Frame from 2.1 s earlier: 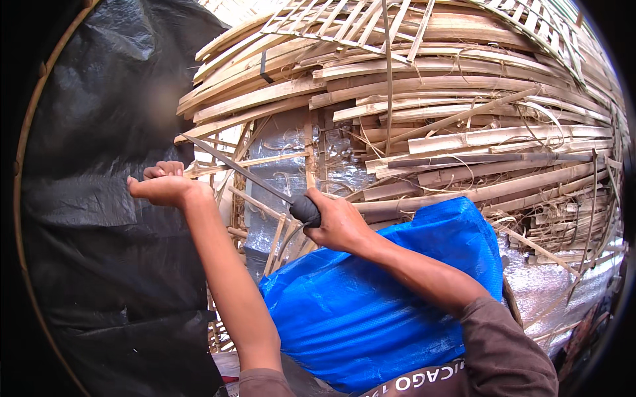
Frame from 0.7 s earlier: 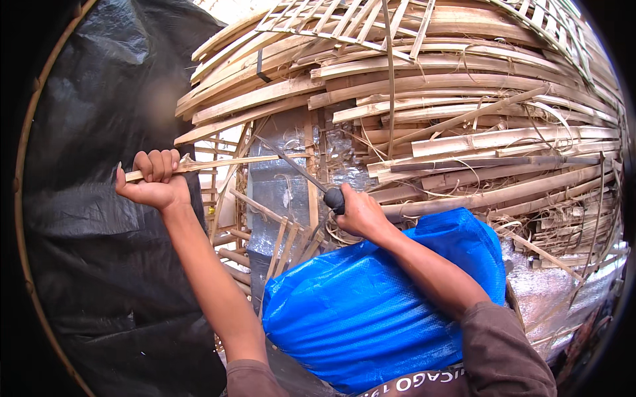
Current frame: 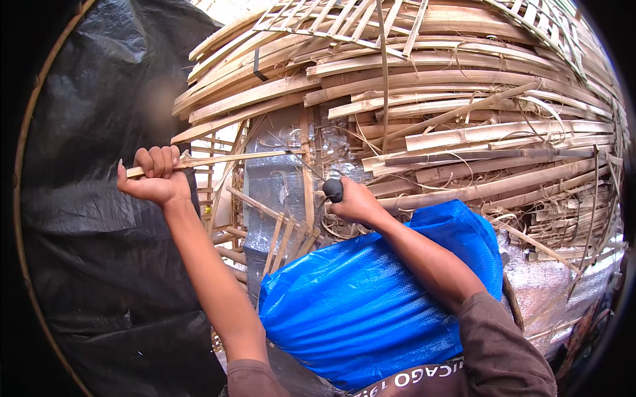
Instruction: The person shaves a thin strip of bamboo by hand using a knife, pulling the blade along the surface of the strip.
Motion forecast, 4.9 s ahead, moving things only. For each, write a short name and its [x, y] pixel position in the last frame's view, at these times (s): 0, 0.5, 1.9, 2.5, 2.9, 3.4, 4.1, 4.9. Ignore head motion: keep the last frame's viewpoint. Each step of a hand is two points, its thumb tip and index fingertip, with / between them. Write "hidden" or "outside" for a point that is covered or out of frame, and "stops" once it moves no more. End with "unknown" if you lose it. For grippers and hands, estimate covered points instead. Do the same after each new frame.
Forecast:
thin bamboo strip: [216, 160] [215, 162] [216, 171] [221, 175] [221, 173] [217, 169] stops
knife with black wrapped handle: [320, 177] [324, 175] [317, 179] [293, 192] [319, 176] [326, 177] [284, 191] [317, 181]
left hand: [119, 164]/[147, 176] [117, 167]/[145, 180] [121, 187]/[149, 197] [123, 200]/[150, 208] [123, 195]/[151, 204] [121, 184]/[149, 194] [121, 200]/[148, 208] [120, 190]/[147, 198]
right hand: [337, 205]/[343, 189] [345, 205]/[352, 189] [329, 210]/[339, 193] [324, 225]/[325, 205] [341, 207]/[346, 191] [343, 209]/[351, 193] [326, 222]/[328, 202] [336, 213]/[342, 196]

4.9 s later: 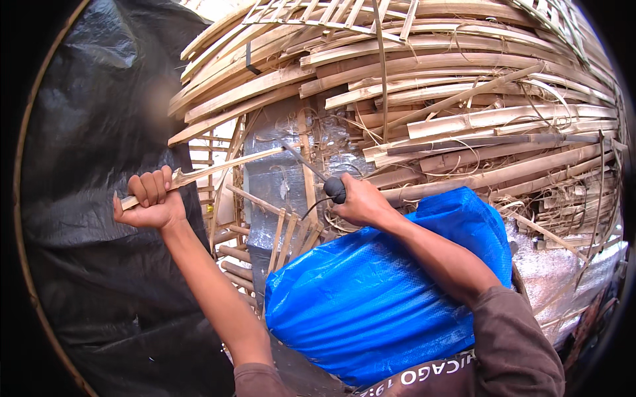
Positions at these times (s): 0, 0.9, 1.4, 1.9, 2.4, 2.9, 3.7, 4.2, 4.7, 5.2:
knife with black wrapped handle: [318, 174] [327, 166] [321, 172] [311, 176] [293, 182] [303, 178] [304, 178] [319, 172] [324, 170] [324, 172]
left hand: [113, 197]/[141, 203] [112, 201]/[141, 200] [106, 181]/[136, 187] [111, 195]/[138, 198] [120, 215]/[145, 213] [120, 211]/[147, 208] [115, 203]/[142, 202] [113, 192]/[141, 193] [110, 184]/[141, 185] [111, 192]/[143, 193]
right hand: [339, 206]/[345, 187] [339, 194]/[348, 180] [343, 204]/[349, 186] [335, 207]/[339, 189] [328, 215]/[330, 193] [332, 208]/[334, 189] [329, 209]/[334, 190] [339, 203]/[346, 185] stops

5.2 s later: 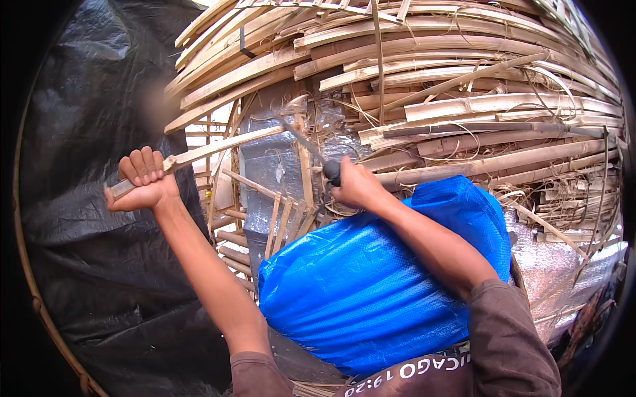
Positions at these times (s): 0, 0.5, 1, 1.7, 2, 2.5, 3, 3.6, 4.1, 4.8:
thin bamboo strip: [206, 150] [206, 149] [206, 158] [202, 158] [201, 163] [201, 156] [203, 162] [202, 163] stops
knife with black wrapped handle: [318, 156] [325, 153] [319, 155] [307, 156] [297, 158] [318, 155] [315, 161] [298, 165] [320, 160] [313, 164]
left hand: [105, 186]/[136, 184] [104, 183]/[134, 182] [113, 197]/[139, 197] [109, 194]/[135, 191] [111, 202]/[139, 199] [109, 191]/[139, 188] [115, 199]/[140, 195] [112, 202]/[140, 194] [119, 209]/[144, 203] [116, 201]/[140, 191]
right hand: [335, 187]/[345, 168] [339, 188]/[349, 167] [337, 185]/[346, 168] [330, 189]/[338, 170] [325, 192]/[332, 171] [339, 186]/[349, 171] [337, 191]/[343, 175] [333, 194]/[333, 176] [345, 188]/[348, 173] [341, 192]/[344, 177]

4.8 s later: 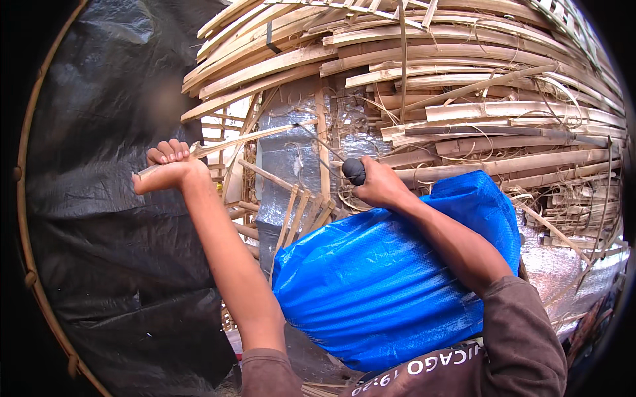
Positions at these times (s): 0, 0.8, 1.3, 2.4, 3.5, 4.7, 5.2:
knife with black wrapped handle: [336, 155] [354, 132] [338, 156] [349, 154] [355, 154] [357, 151] [350, 152]
left hand: [134, 171]/[161, 163] [119, 165]/[155, 143] [131, 145]/[156, 143] [138, 174]/[156, 164] [137, 180]/[155, 172] [141, 177]/[153, 172] [142, 177]/[153, 174]
right hand: [362, 185]/[365, 170] [366, 168]/[373, 157] [358, 189]/[364, 173] [367, 184]/[372, 172] [378, 182]/[382, 170] [384, 178]/[384, 164] [383, 178]/[381, 165]

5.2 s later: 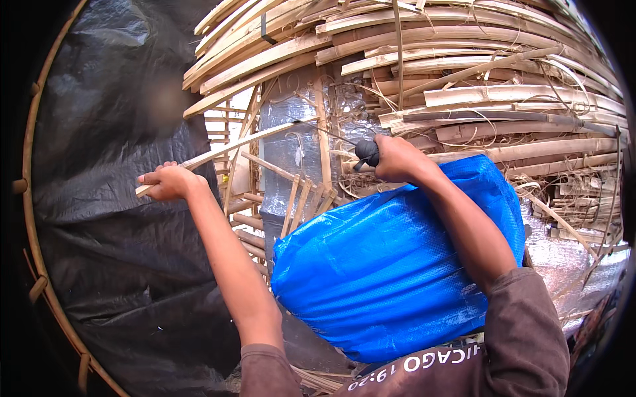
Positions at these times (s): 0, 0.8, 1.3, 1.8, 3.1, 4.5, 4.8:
thin bamboo strip: [226, 148] [231, 164] [234, 162] [238, 163] [235, 154] [222, 145] [226, 142]
knife with black wrapped handle: [348, 142] [324, 156] [328, 146] [278, 172] [321, 141] [291, 152] [245, 171]
left hand: [143, 178]/[155, 173] [153, 199]/[178, 196] [145, 193]/[175, 202] [147, 194]/[180, 203] [143, 177]/[174, 190] [133, 195]/[156, 163] [137, 190]/[164, 161]
right hand: [383, 167]/[381, 154] [361, 178]/[355, 164] [362, 173]/[360, 157] [333, 194]/[323, 175] [354, 169]/[353, 156] [325, 187]/[324, 165] [294, 215]/[292, 187]

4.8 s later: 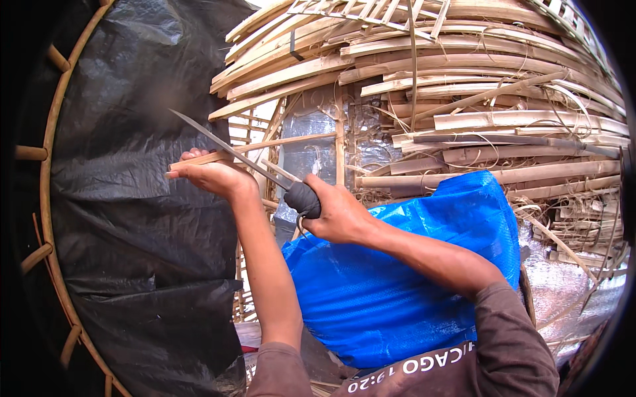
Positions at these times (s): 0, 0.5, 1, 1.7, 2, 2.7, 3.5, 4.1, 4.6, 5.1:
knife with black wrapped handle: [266, 174] [285, 176] [289, 174] [354, 157] [324, 161] [345, 158] [283, 173] [321, 166] [321, 162] [318, 157]
left hand: [166, 177]/[194, 155] [170, 196]/[193, 174] [167, 182]/[191, 160] [166, 168]/[190, 148] [164, 166]/[189, 144] [171, 147]/[183, 139] [173, 158]/[188, 156] [176, 170]/[190, 168] [180, 169]/[194, 169] [180, 166]/[194, 167]
right hand: [307, 217]/[307, 192] [329, 207]/[326, 190] [333, 204]/[332, 186] [378, 186]/[379, 172] [357, 189]/[353, 174] [368, 185]/[368, 170] [324, 210]/[322, 186] [347, 194]/[346, 178] [354, 190]/[352, 174] [351, 189]/[351, 174]

